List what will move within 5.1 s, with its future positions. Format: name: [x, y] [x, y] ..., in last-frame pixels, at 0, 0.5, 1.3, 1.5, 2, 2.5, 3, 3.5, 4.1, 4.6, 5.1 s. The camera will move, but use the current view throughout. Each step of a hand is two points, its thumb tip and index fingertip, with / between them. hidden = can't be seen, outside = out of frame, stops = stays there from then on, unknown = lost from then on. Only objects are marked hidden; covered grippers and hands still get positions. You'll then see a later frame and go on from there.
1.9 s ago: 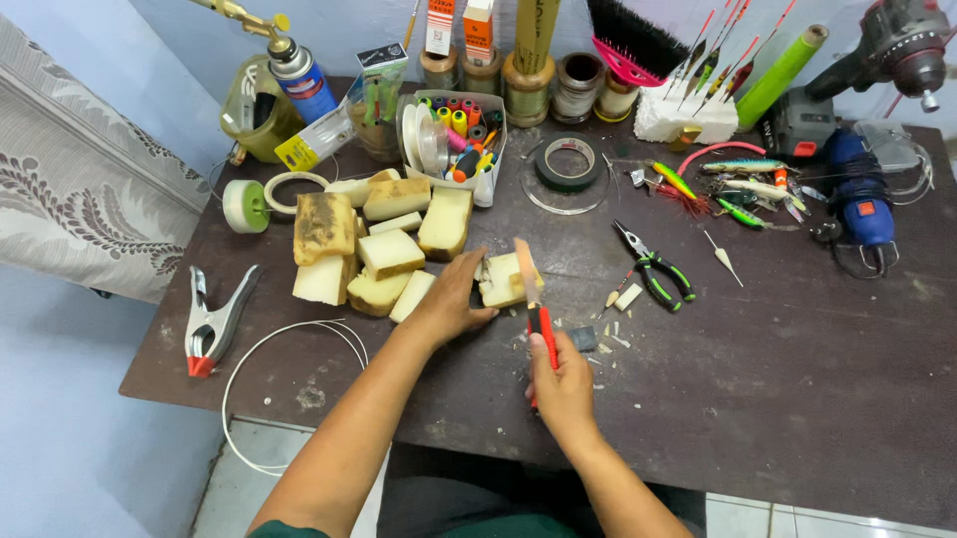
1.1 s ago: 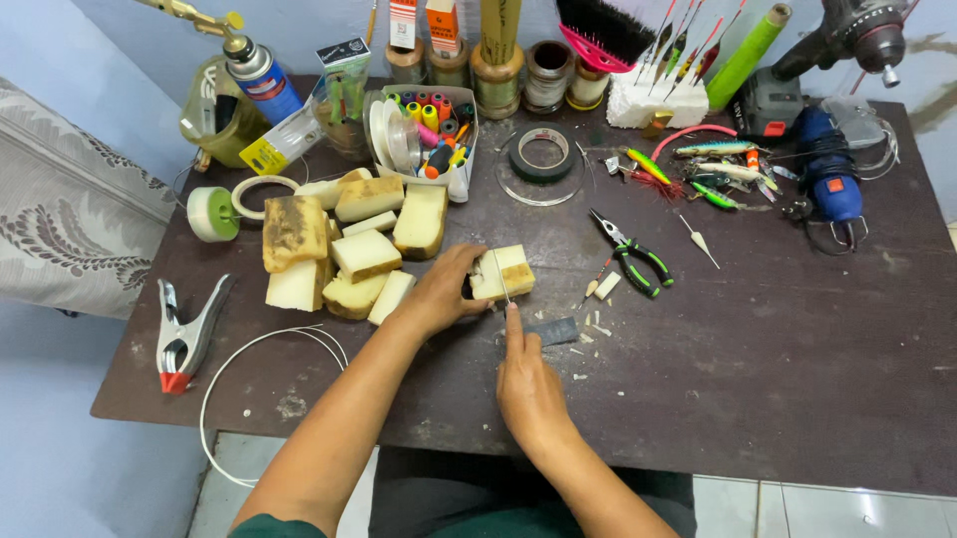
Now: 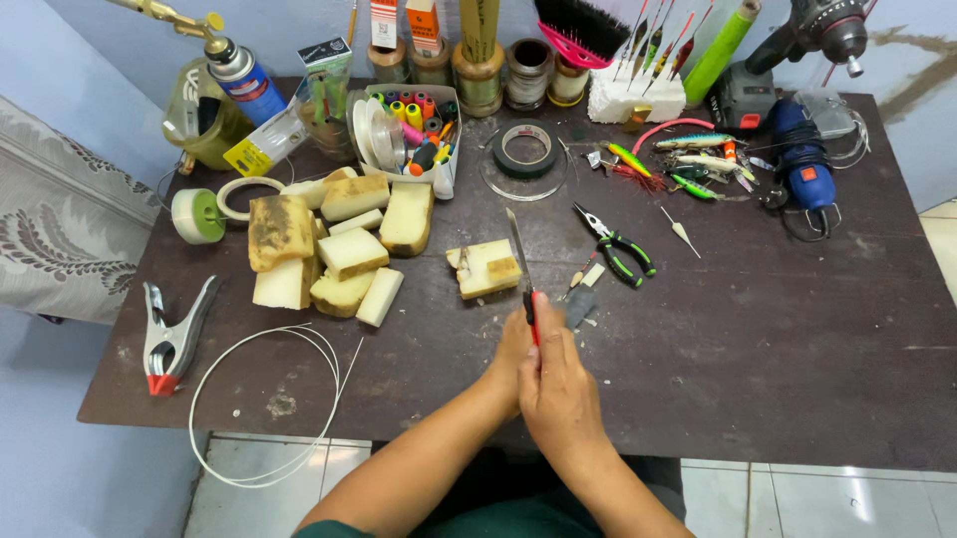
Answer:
red utility knife: [529, 302] [502, 310] [498, 303] [496, 302] [495, 302] [494, 301] [496, 302] [497, 303] [498, 312] stops
left hand: [559, 319]/[553, 333] [479, 312]/[453, 257] [476, 304]/[467, 240] [475, 304]/[468, 241] [474, 304]/[467, 239] [474, 303]/[466, 245] stops
right hand: [532, 357]/[541, 298] [512, 359]/[512, 309] [502, 352]/[501, 305] [500, 352]/[498, 303] [500, 350]/[499, 305] [499, 351]/[499, 303] [498, 350]/[499, 303] [501, 350]/[500, 304] [499, 348]/[496, 305] [499, 343]/[494, 302] [502, 337]/[493, 300]

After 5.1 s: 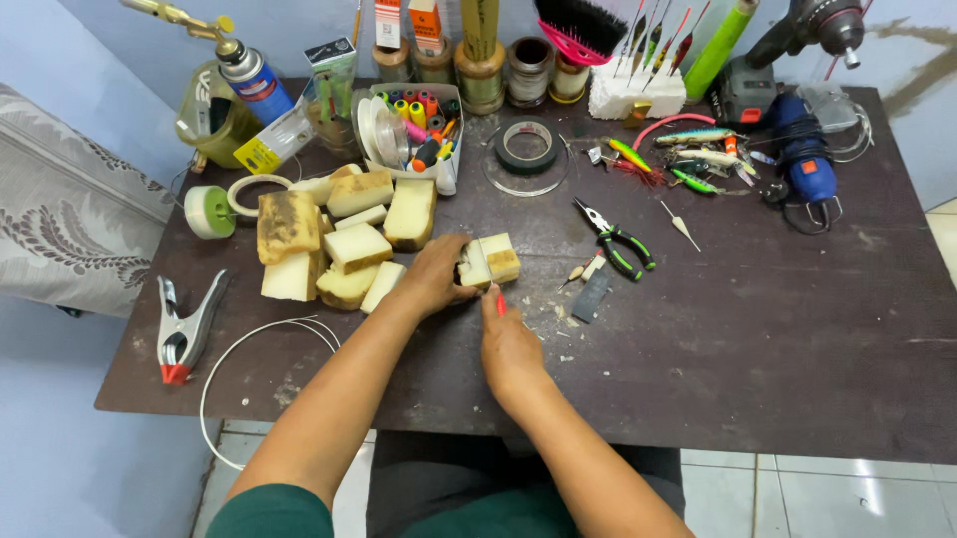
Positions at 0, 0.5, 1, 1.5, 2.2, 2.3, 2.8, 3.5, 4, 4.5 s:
red utility knife: [499, 302] [501, 301] [501, 299] [501, 301] [510, 335] [512, 336] [562, 357] [571, 258] [551, 231] [586, 250]
small cream foam block: hidden hidden hidden hidden [505, 257] [505, 257] [505, 257] [507, 256] [522, 266] [526, 271]
left hand: [476, 292]/[472, 239] [479, 292]/[474, 239] [480, 289]/[473, 238] [479, 291]/[471, 238] [478, 286]/[468, 235] [475, 287]/[466, 234] [498, 293]/[490, 229] [500, 283]/[500, 255] [504, 287]/[517, 258] [494, 268]/[515, 220]
right hand: [503, 327]/[494, 292] [503, 327]/[497, 293] [505, 323]/[496, 291] [505, 326]/[498, 294] [516, 364]/[507, 329] [518, 369]/[509, 333] [566, 403]/[572, 351] [561, 290]/[562, 275] [541, 254]/[544, 249] [570, 273]/[576, 257]

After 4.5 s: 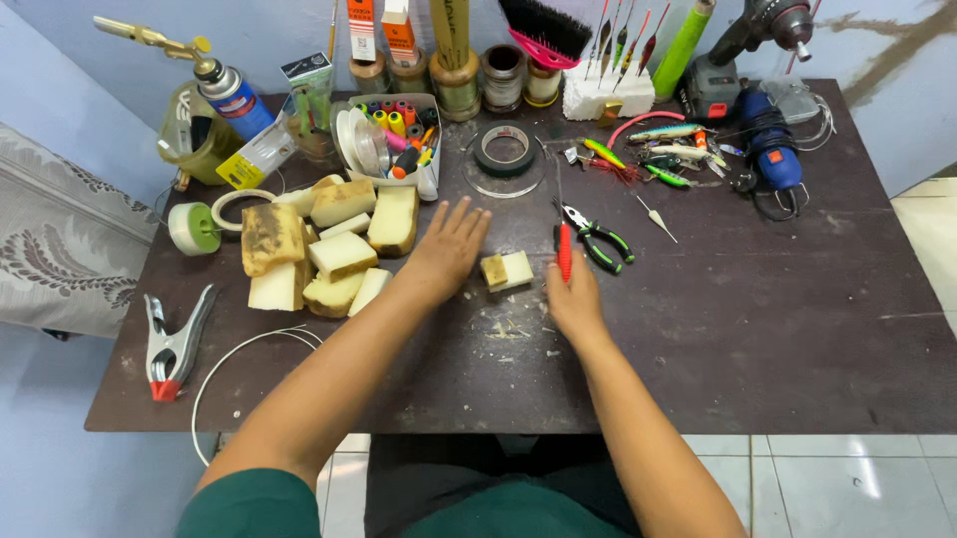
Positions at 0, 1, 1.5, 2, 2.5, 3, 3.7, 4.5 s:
red utility knife: [564, 247] [519, 310] [519, 310] [518, 309] [509, 305] stops
left hand: [476, 269]/[494, 221] [489, 291]/[485, 245] [489, 287]/[485, 251] [482, 287]/[478, 251] [442, 289]/[425, 249] [490, 285]/[490, 250] stops
right hand: [550, 270]/[555, 254] [522, 353]/[523, 302] [523, 351]/[523, 302] [523, 352]/[524, 303] [512, 350]/[514, 299] stops

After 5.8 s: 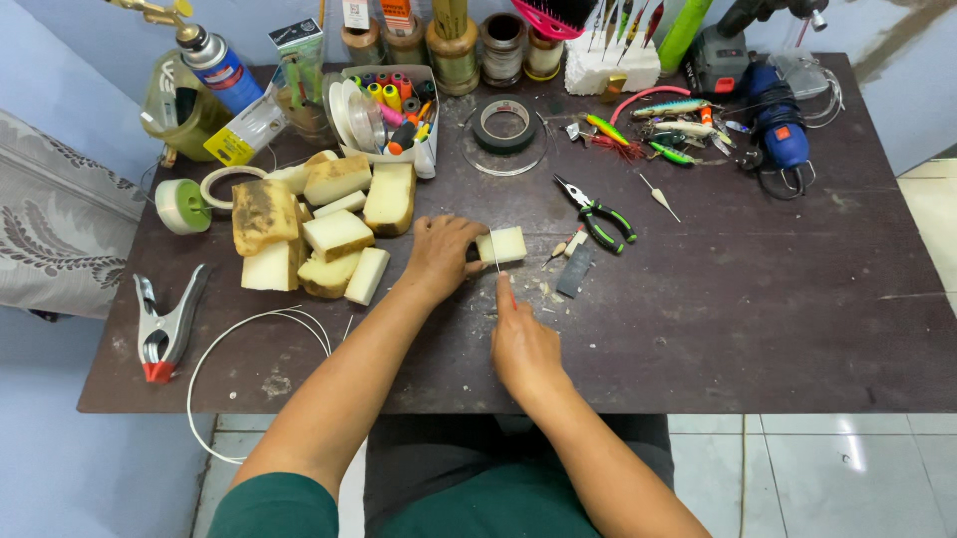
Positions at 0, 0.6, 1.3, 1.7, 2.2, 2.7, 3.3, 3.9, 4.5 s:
red utility knife: [501, 281] [508, 291] [499, 296] [530, 282] [521, 281] [520, 278] [525, 291] [577, 297] [584, 293]
brown-faced foam slice: hidden hidden [475, 246] hidden hidden hidden hidden [474, 251] [502, 248]
left hand: [481, 269]/[487, 233] [483, 269]/[485, 234] [469, 266]/[474, 227] [502, 273]/[498, 226] [503, 267]/[505, 234] [499, 266]/[505, 235] [501, 265]/[503, 232] [427, 267]/[422, 212] [499, 241]/[504, 234]
right hand: [506, 326]/[506, 278] [508, 325]/[504, 281] [507, 344]/[505, 294] [532, 334]/[535, 280] [527, 331]/[526, 280] [527, 330]/[524, 280] [533, 338]/[529, 289] [574, 331]/[583, 298] [581, 323]/[584, 299]

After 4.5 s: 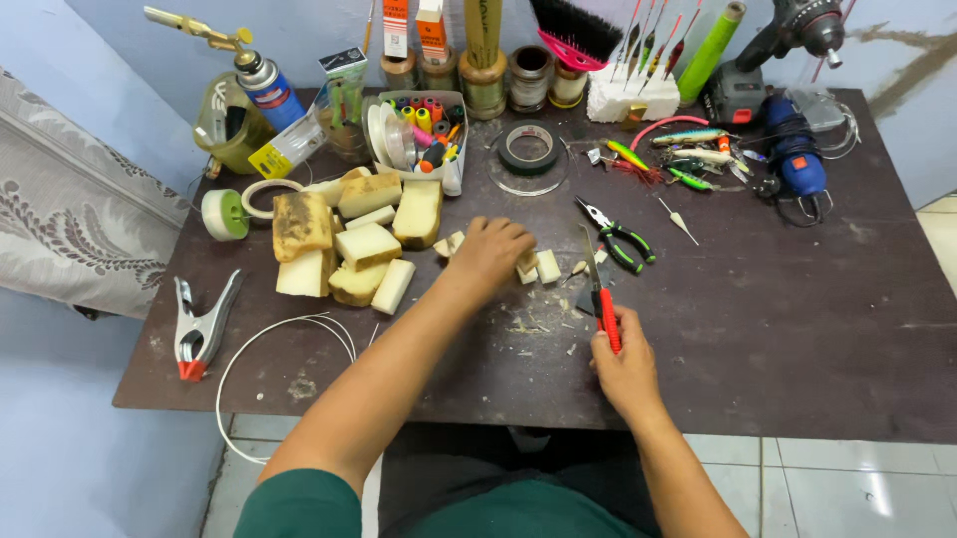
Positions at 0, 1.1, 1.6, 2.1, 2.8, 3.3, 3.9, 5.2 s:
red utility knife: [604, 308] [511, 276] [530, 274] [523, 303] [530, 299] [522, 313] [512, 315] [526, 322]
chipped cream foam block: [450, 245] [472, 269] [471, 263] [470, 272] [431, 247] [451, 274] [457, 276] [473, 278]
brown-faced foam slice: [525, 262] [546, 263] stops
left hand: [521, 256]/[526, 249] [447, 274]/[459, 245] [471, 291]/[454, 261] [454, 304]/[462, 257] [453, 280]/[437, 253] [445, 310]/[427, 253] [461, 304]/[447, 254] [464, 305]/[457, 254]
right hand: [601, 337]/[604, 313] [500, 291]/[493, 283] [518, 287]/[513, 276] [520, 322]/[521, 297] [526, 321]/[523, 296] [521, 334]/[520, 305] [515, 345]/[518, 300] [522, 350]/[528, 310]

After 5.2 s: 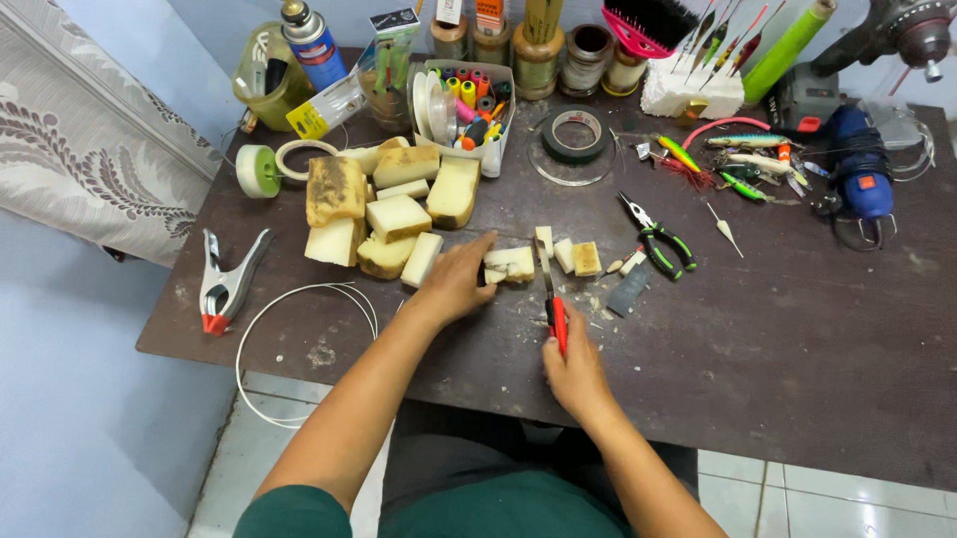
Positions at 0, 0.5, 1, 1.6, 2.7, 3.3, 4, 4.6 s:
red utility knife: [556, 315] [519, 297] [518, 293] [525, 294] [526, 294] [524, 292] [522, 288] [523, 305]
left hand: [493, 290]/[492, 237] [493, 290]/[499, 250] [493, 290]/[504, 252] [490, 290]/[501, 253] [498, 284]/[511, 260] stops
right hand: [549, 344]/[560, 303] [523, 345]/[518, 293] [520, 344]/[518, 294] [527, 345]/[525, 293] [528, 342]/[526, 293] [526, 339]/[526, 292] [526, 335]/[524, 291] [532, 353]/[527, 311]

